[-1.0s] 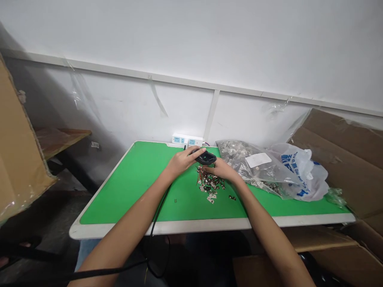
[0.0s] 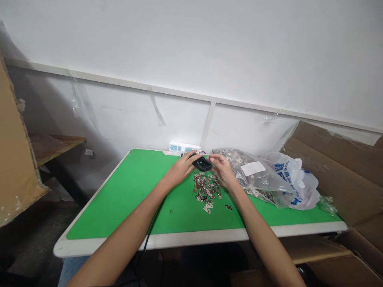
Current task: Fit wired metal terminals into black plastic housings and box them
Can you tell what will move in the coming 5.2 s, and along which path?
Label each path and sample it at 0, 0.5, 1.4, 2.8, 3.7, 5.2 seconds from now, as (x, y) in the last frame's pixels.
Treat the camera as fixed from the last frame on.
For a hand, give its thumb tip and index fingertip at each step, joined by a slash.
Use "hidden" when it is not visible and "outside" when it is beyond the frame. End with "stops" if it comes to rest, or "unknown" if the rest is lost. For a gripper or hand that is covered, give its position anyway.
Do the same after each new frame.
black plastic housing with wires: (202, 163) (204, 169) (188, 151) (200, 162) (201, 167) (201, 167)
left hand: (194, 165)/(202, 154) (195, 168)/(205, 160) (189, 154)/(184, 150) (202, 170)/(200, 156) (202, 175)/(203, 161) (202, 174)/(203, 162)
right hand: (210, 159)/(211, 157) (210, 159)/(211, 157) (204, 170)/(202, 172) (211, 157)/(213, 156) (208, 164)/(210, 161) (209, 164)/(209, 163)

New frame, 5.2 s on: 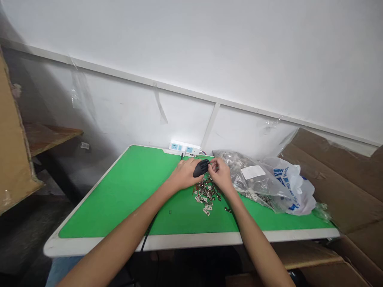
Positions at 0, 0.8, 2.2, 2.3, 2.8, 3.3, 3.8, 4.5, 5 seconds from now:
black plastic housing with wires: (201, 168) (203, 165) (196, 184) (198, 186) (201, 186) (204, 175) (203, 177) (201, 179) (207, 174)
left hand: (202, 175)/(203, 162) (205, 173)/(205, 158) (200, 166)/(193, 170) (200, 167)/(194, 172) (202, 169)/(195, 173) (200, 160)/(197, 165) (199, 162)/(199, 166) (199, 163)/(196, 169) (194, 155)/(198, 155)
right hand: (209, 165)/(210, 164) (210, 160)/(209, 161) (202, 164)/(203, 166) (201, 165)/(203, 167) (201, 165)/(202, 169) (209, 158)/(197, 168) (206, 161)/(194, 177) (204, 162)/(194, 166) (208, 158)/(197, 171)

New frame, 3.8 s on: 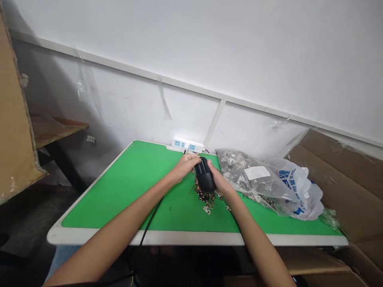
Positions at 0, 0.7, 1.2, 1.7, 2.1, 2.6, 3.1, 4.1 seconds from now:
black plastic housing with wires: (205, 175) (203, 176) (209, 172) (212, 180) (207, 163) (214, 173) (203, 154) (191, 150)
left hand: (202, 160)/(201, 164) (202, 160)/(198, 166) (196, 152)/(201, 152) (199, 171)/(216, 162) (195, 166)/(198, 159) (212, 175)/(217, 162) (205, 157)/(205, 148) (195, 155)/(191, 149)
right hand: (209, 159)/(196, 174) (207, 160)/(196, 164) (211, 156)/(199, 168) unknown

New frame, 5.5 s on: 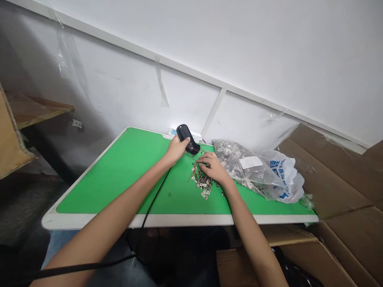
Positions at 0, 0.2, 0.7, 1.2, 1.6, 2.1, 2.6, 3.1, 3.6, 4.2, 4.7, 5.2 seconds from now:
black plastic housing with wires: (187, 139) (187, 139) (188, 140) (189, 142) (193, 140) (197, 145) (200, 147) (203, 151) (205, 156) (206, 152) (205, 153) (202, 155)
left hand: (189, 138)/(189, 138) (189, 138)/(189, 137) (189, 139)/(189, 137) (190, 141)/(189, 139) (191, 144)/(194, 135) (190, 149)/(200, 139) (196, 151)/(204, 139) (195, 154)/(208, 141) (198, 158)/(212, 148) (201, 157)/(210, 143) (204, 160)/(208, 147) (200, 161)/(204, 149)
right hand: (199, 164)/(195, 163) (200, 164)/(197, 164) (197, 162)/(201, 166) (198, 163)/(199, 164) (200, 160)/(199, 162) (205, 156)/(203, 154) (205, 150)/(203, 150) (203, 152)/(202, 153) (203, 156)/(203, 156) (204, 153)/(203, 151) (209, 151)/(207, 152) (205, 152)/(204, 153)

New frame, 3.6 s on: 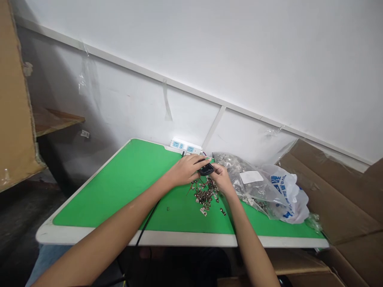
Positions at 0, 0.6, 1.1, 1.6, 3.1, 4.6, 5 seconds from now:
black plastic housing with wires: (206, 169) (207, 165) (206, 166) (203, 168) (201, 162) (203, 172) (201, 171)
left hand: (199, 172)/(213, 161) (202, 170)/(212, 156) (205, 173)/(210, 160) (201, 174)/(205, 162) (200, 163)/(204, 158) (204, 180)/(206, 170) (203, 179)/(206, 168)
right hand: (204, 170)/(204, 170) (205, 166)/(204, 164) (210, 165)/(208, 165) (206, 165)/(205, 166) (220, 158)/(213, 160) (204, 177)/(204, 169) (202, 176)/(203, 168)

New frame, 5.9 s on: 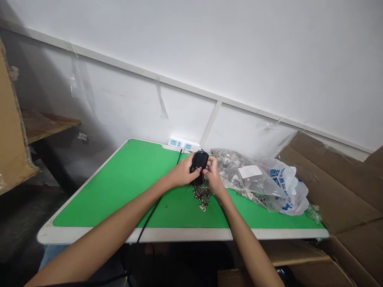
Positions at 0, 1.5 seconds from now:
black plastic housing with wires: (199, 166) (209, 171)
left hand: (201, 170)/(202, 158) (210, 174)/(218, 165)
right hand: (204, 168)/(204, 160) (214, 154)/(202, 161)

